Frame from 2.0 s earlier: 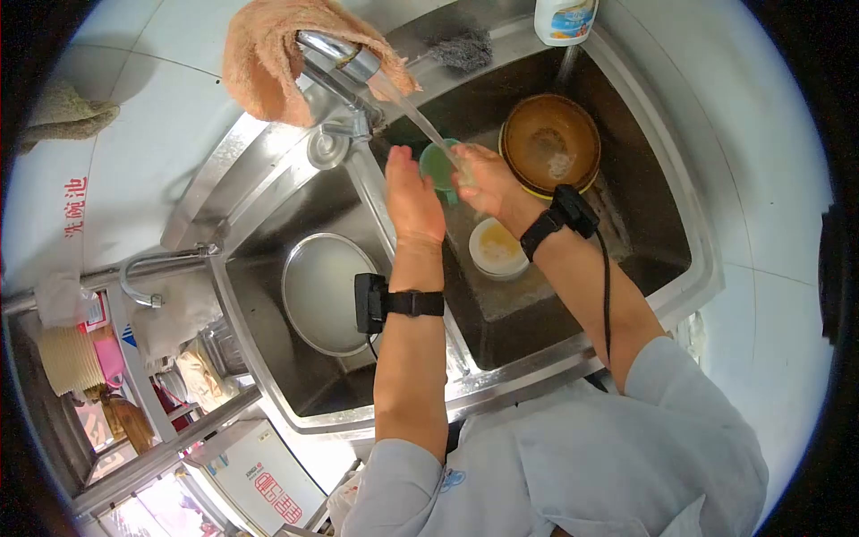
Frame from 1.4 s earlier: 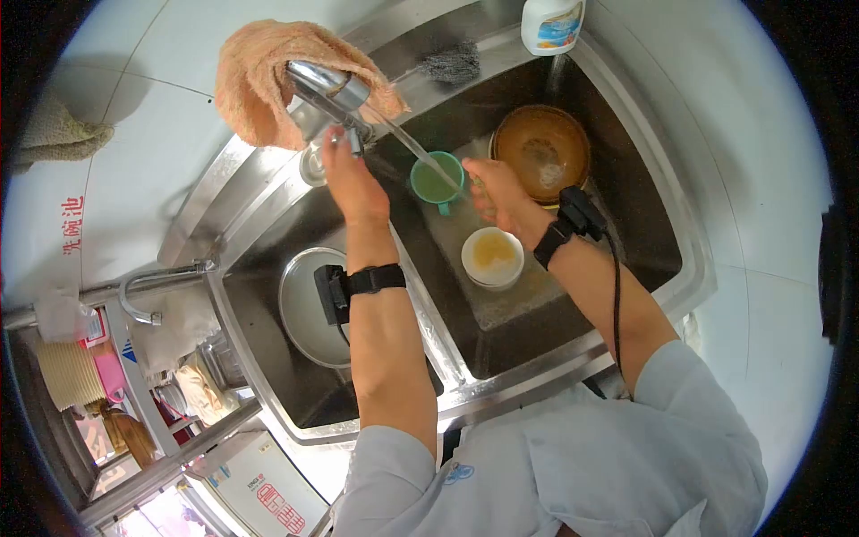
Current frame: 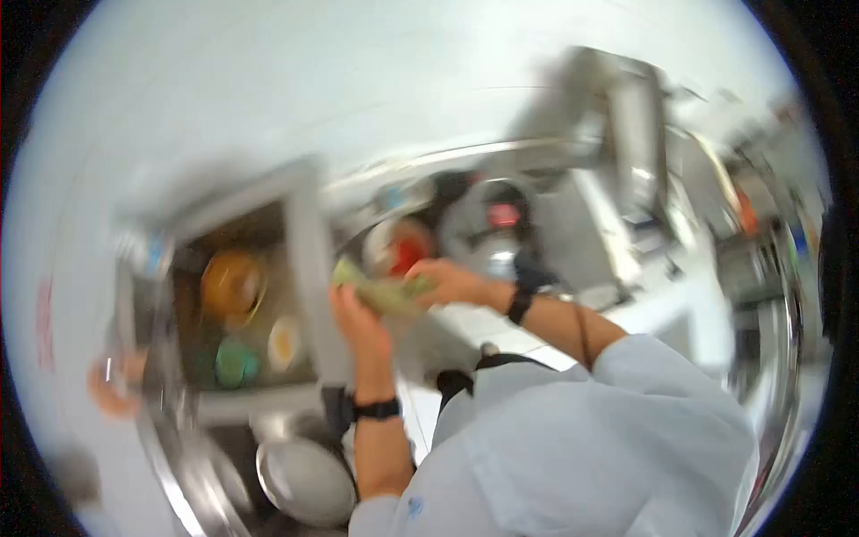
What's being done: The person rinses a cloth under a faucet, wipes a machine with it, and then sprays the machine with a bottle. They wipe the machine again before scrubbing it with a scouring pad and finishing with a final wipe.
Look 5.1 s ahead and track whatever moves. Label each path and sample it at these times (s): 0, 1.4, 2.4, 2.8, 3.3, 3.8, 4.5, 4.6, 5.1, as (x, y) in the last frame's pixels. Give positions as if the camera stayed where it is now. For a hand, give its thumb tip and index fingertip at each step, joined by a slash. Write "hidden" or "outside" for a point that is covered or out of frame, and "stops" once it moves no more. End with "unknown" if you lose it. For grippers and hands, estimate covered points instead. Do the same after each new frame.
green cloth: (381, 290) (740, 267) (686, 144) (695, 172) (678, 154) (693, 183) (691, 174) (690, 165) (706, 159)
left hand: (346, 287)/(350, 273) (729, 258)/(730, 254) (711, 212)/(708, 207) (721, 207)/(719, 201) (712, 218)/(710, 213) (719, 230)/(717, 224) (716, 229)/(714, 223) (714, 229)/(712, 223) (709, 216)/(708, 212)
right hand: (418, 304)/(406, 286) (746, 261)/(744, 251) (681, 133)/(681, 126) (694, 186)/(690, 170) (673, 158)/(668, 143) (689, 194)/(687, 177) (690, 175)/(687, 161) (687, 160)/(684, 148) (704, 151)/(703, 143)

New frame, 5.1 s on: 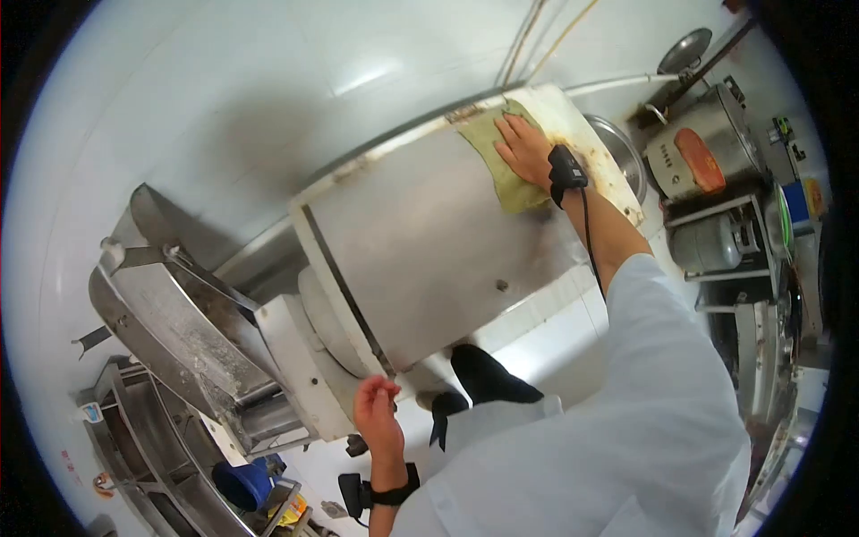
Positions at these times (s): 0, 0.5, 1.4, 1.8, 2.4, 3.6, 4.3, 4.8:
green cloth: (510, 157) (557, 251) (532, 298) (461, 325) (445, 183) (331, 266) (368, 338) (486, 328)
left hand: (380, 390)/(379, 378) (400, 402)/(400, 387) (389, 455)/(388, 444) (376, 442)/(375, 431) (355, 427)/(351, 417) (353, 444)/(347, 435) (365, 472)/(360, 463) (417, 475)/(417, 466)
right hand: (499, 143)/(499, 121) (546, 268)/(545, 242) (521, 316)/(519, 290) (451, 345)/(451, 312) (428, 170)/(443, 147) (301, 265)/(292, 233) (355, 376)/(341, 342) (500, 334)/(485, 321)

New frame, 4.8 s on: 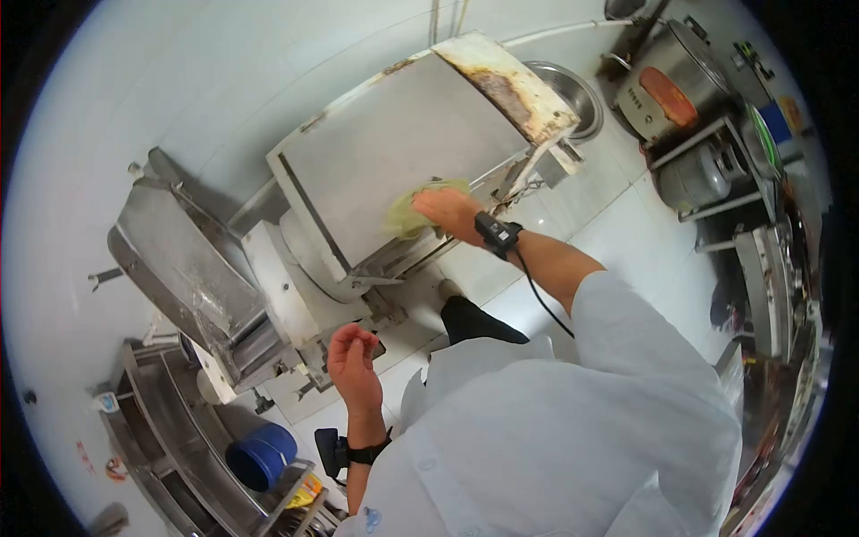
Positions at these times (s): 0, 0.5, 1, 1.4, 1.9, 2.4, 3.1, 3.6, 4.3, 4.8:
green cloth: (421, 211) (501, 149) (421, 231) (431, 257) (503, 127) (424, 59) (380, 212) (559, 91) (469, 40) (547, 100)
left hand: (357, 340)/(355, 327) (366, 307)/(363, 292) (410, 233)/(422, 235) (416, 224)/(424, 251) (375, 202)/(364, 195) (375, 203)/(356, 195) (374, 217)/(356, 202) (384, 206)/(372, 194) (379, 193)/(367, 179) (379, 193)/(369, 180)
right hand: (437, 217)/(418, 203) (519, 153)/(507, 137) (426, 220)/(408, 215) (422, 238)/(422, 245) (480, 153)/(485, 124) (410, 78)/(410, 62) (401, 246)/(388, 249) (564, 92)/(565, 81) (474, 45)/(469, 33) (556, 114)/(549, 95)

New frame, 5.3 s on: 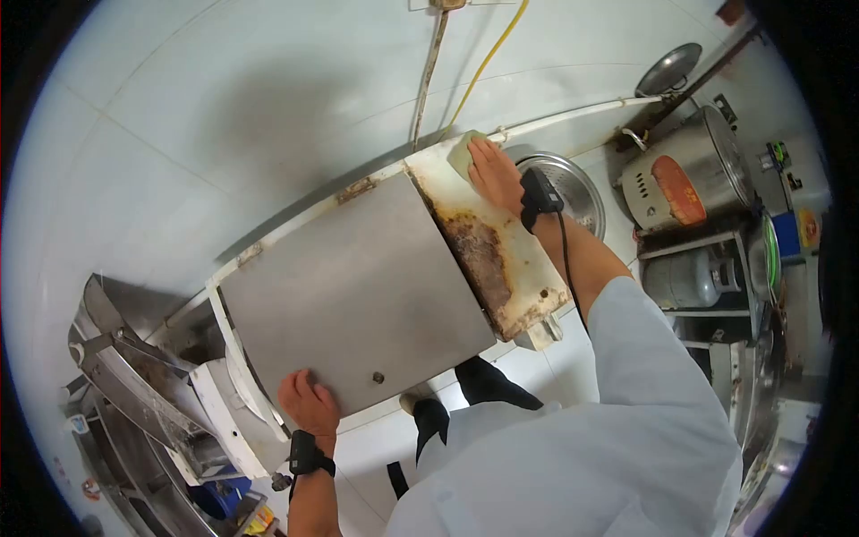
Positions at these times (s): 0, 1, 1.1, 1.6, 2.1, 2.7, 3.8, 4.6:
green cloth: (467, 156) (387, 350) (317, 457) outside outside outside outside outside
left hand: (317, 388)/(305, 372) (316, 420)/(292, 414) (321, 484)/(291, 464) outside outside outside outside outside
right hand: (472, 171)/(470, 146) (385, 345)/(379, 334) (311, 451)/(306, 443) outside outside (153, 529)/(154, 528) (151, 475)/(153, 474) (161, 497)/(163, 496)

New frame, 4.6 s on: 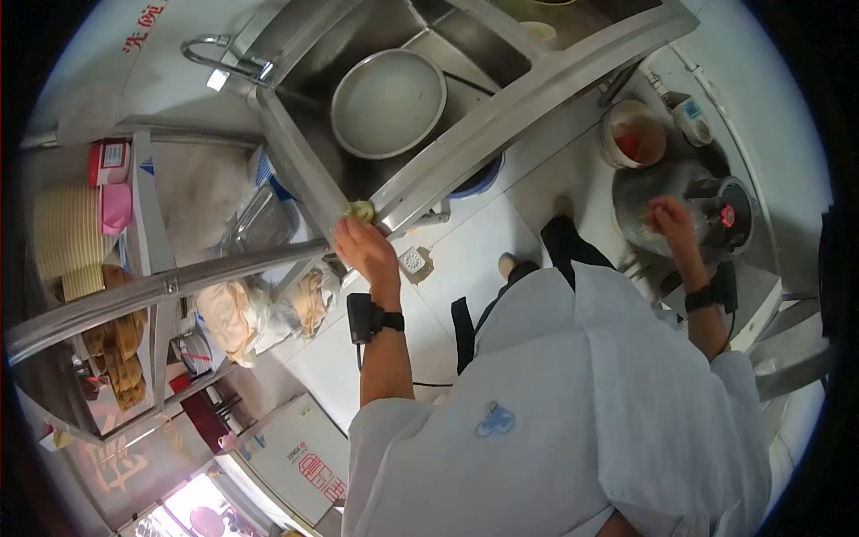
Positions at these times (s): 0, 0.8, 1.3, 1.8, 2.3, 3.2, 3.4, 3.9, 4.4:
green cloth: (358, 213) (660, 25) (649, 52) hidden hidden (575, 59) (451, 123) (323, 217) hidden
left hand: (367, 228)/(351, 214) (663, 43)/(662, 20) (646, 67)/(653, 62) (651, 69)/(653, 66) (688, 49)/(687, 47) (577, 79)/(571, 55) (462, 146)/(447, 123) (338, 228)/(321, 216) (335, 256)/(340, 264)
right hand: (655, 209)/(649, 205) (713, 190)/(709, 184) (716, 157)/(711, 152) (728, 194)/(725, 188) (741, 213)/(739, 208) (699, 169)/(694, 166) (665, 149)/(658, 148) (659, 145)/(652, 143) (637, 141)/(629, 138)

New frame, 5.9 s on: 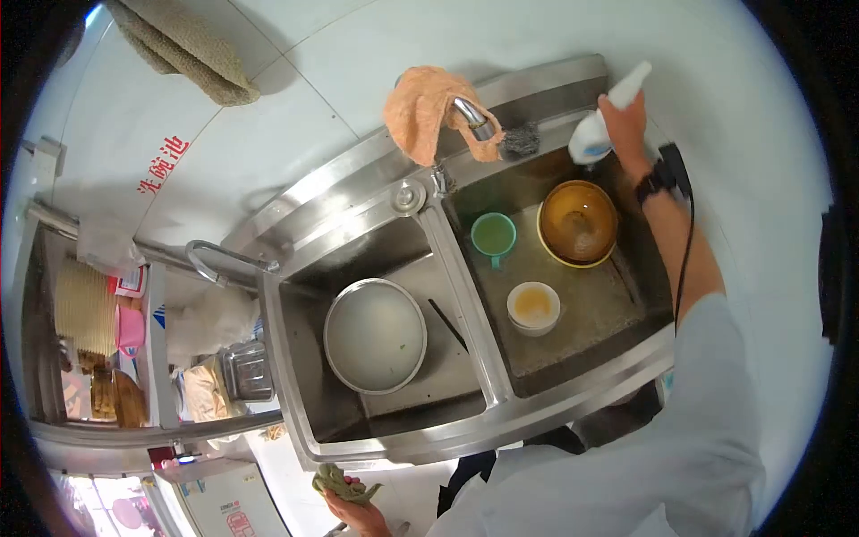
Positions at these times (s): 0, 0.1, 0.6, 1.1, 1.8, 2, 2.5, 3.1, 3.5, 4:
green cloth: (341, 485) (339, 473) (447, 496) outside hidden hidden hidden hidden hidden hidden
white spray bottle: (601, 124) (620, 173) outside hidden hidden hidden hidden hidden hidden hidden
left hand: (326, 489)/(333, 478) (321, 479)/(327, 463) (432, 491)/(453, 482) outside unknown
right hand: (602, 93)/(617, 87) (631, 135)/(645, 136) outside unknown

